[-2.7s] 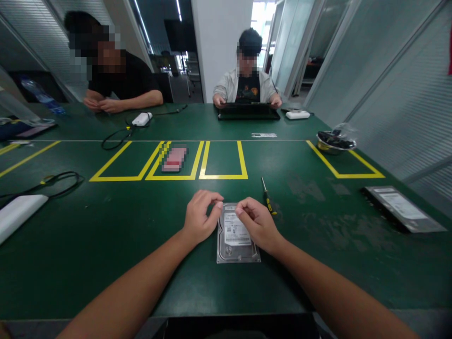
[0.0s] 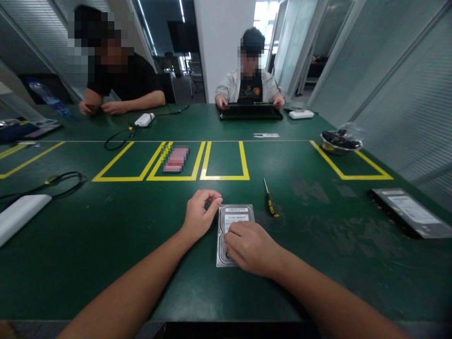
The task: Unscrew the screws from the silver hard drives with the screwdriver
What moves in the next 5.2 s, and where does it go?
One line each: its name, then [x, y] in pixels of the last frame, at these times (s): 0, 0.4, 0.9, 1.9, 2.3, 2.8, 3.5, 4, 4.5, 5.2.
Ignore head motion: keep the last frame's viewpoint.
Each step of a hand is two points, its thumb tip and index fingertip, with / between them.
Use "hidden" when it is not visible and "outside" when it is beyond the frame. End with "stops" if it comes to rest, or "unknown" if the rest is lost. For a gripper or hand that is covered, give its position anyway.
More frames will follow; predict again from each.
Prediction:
yellow and black screwdriver: [269, 200] [269, 200] [269, 200] [269, 200] [269, 200] [269, 200] [269, 200] [269, 197] [270, 195] [282, 179]
left hand: [219, 198]/[219, 199] [215, 192]/[215, 193] [215, 193]/[215, 194] [250, 201]/[250, 203] [252, 205]/[253, 205] [250, 203]/[253, 207] [250, 202]/[251, 201] [236, 208]/[234, 197] [232, 209]/[226, 198] [232, 209]/[227, 199]
right hand: [227, 244]/[231, 247] [231, 245]/[229, 240] [246, 236]/[245, 238] [247, 236]/[249, 239] [248, 235]/[250, 238] [248, 236]/[250, 239] [248, 236]/[250, 239] [266, 210]/[267, 206] [274, 204]/[273, 196] [298, 163]/[294, 165]

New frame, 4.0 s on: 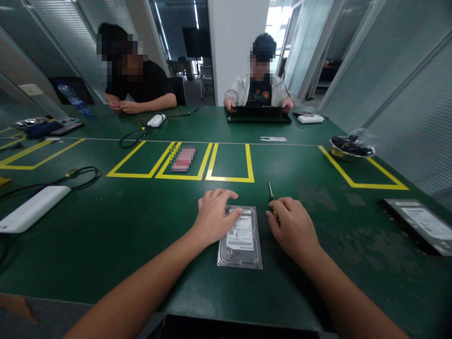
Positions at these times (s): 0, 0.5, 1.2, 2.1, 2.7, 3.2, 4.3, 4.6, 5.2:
yellow and black screwdriver: [273, 201] [274, 199] [286, 183] [277, 188] [273, 188] [260, 188] stops
right hand: [269, 212]/[270, 209] [277, 207]/[277, 200] [302, 167]/[298, 169] [287, 174]/[285, 176] [277, 178]/[276, 174] [260, 181]/[258, 177] [268, 177]/[256, 178] [263, 176]/[262, 176] [261, 174]/[265, 176]

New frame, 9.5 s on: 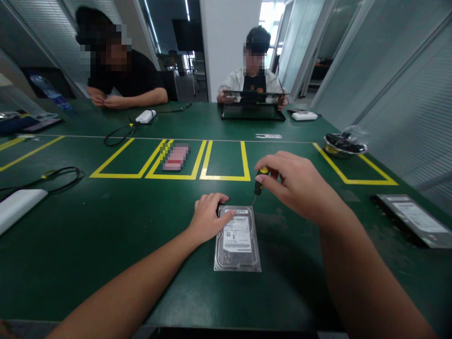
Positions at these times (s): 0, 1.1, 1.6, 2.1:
right hand: [261, 176]/[256, 172] [266, 172]/[256, 169] [267, 175]/[263, 174] [271, 180]/[262, 178]

